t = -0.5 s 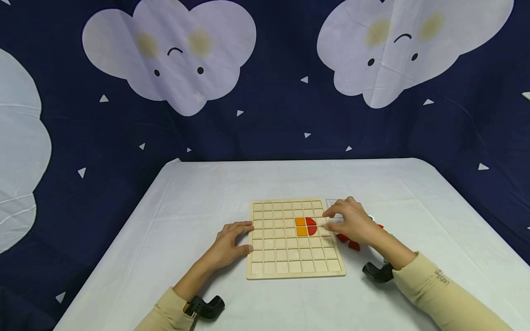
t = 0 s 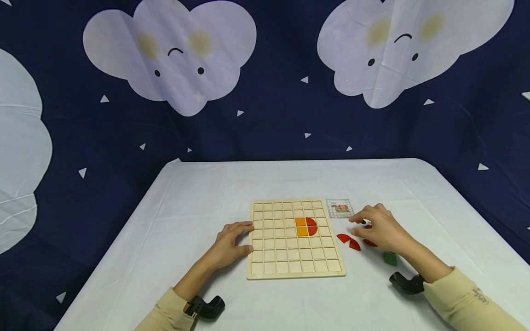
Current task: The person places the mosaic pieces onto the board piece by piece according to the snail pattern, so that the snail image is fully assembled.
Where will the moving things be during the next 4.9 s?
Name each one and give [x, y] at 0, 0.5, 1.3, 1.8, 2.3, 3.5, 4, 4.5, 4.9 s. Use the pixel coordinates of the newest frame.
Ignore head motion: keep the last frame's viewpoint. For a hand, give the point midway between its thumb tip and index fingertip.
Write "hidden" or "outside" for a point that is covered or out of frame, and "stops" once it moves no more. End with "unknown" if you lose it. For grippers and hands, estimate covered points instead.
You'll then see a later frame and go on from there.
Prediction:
red quarter-circle tile: [378, 227] [378, 227] [376, 227] [377, 226] [375, 224] [306, 219] [291, 220] stops
right hand: [353, 227] [377, 227] [379, 229] [384, 229] [379, 226] [308, 221] [293, 221] stops

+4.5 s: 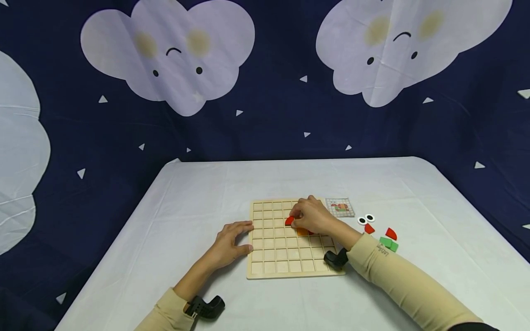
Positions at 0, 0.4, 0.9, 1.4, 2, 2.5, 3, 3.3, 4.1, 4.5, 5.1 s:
red quarter-circle tile: [370, 241] [370, 241] [370, 241] [370, 241] [370, 241] [370, 241] [369, 241] [369, 240] [371, 241] [357, 235] [319, 231]
right hand: [291, 223] [291, 223] [302, 217] [327, 218] [356, 225] [370, 234] [374, 242] [371, 241] [373, 243] [360, 238] [322, 234]

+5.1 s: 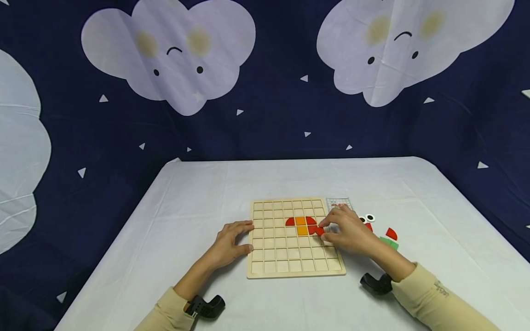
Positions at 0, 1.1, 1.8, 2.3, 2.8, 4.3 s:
red quarter-circle tile: [320, 231] [291, 228] stops
green square tile: [385, 241] [385, 241] [385, 241] [385, 241] [385, 241] [375, 236]
right hand: [322, 234] [293, 232] [300, 228] [341, 223] [377, 234] [375, 238]

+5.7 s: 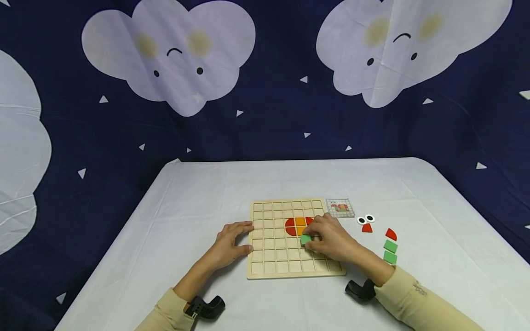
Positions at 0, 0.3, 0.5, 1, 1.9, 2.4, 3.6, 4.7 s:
red quarter-circle tile: [391, 234] [391, 234] [391, 234] [391, 234] [390, 233] [390, 232] [389, 230] [346, 228]
right hand: [305, 242] [303, 243] [303, 244] [306, 242] [366, 227] [390, 232] [389, 232] [346, 230]

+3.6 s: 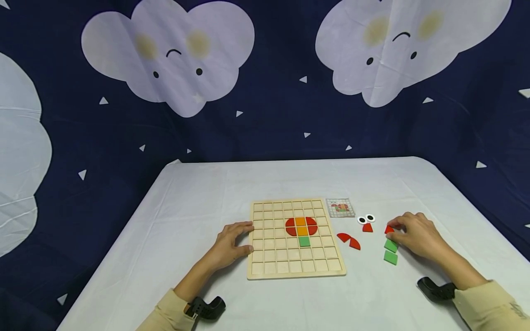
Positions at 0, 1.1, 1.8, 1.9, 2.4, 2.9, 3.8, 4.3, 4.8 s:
red quarter-circle tile: [389, 230] [346, 228] [316, 238] stops
right hand: [390, 232] [346, 229] [315, 240] [314, 240] [314, 242] [330, 234] [389, 241] [401, 248] [395, 248]

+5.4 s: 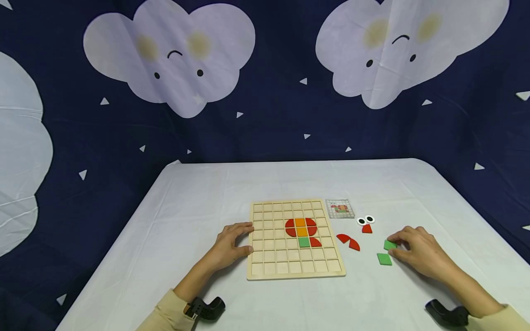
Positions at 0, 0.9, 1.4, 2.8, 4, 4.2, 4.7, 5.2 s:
green square tile: [390, 246] [336, 234] [304, 239] [292, 243] stops
right hand: [390, 248] [337, 237] [304, 242] [314, 235] [362, 243] [357, 243] [356, 248] [358, 257]

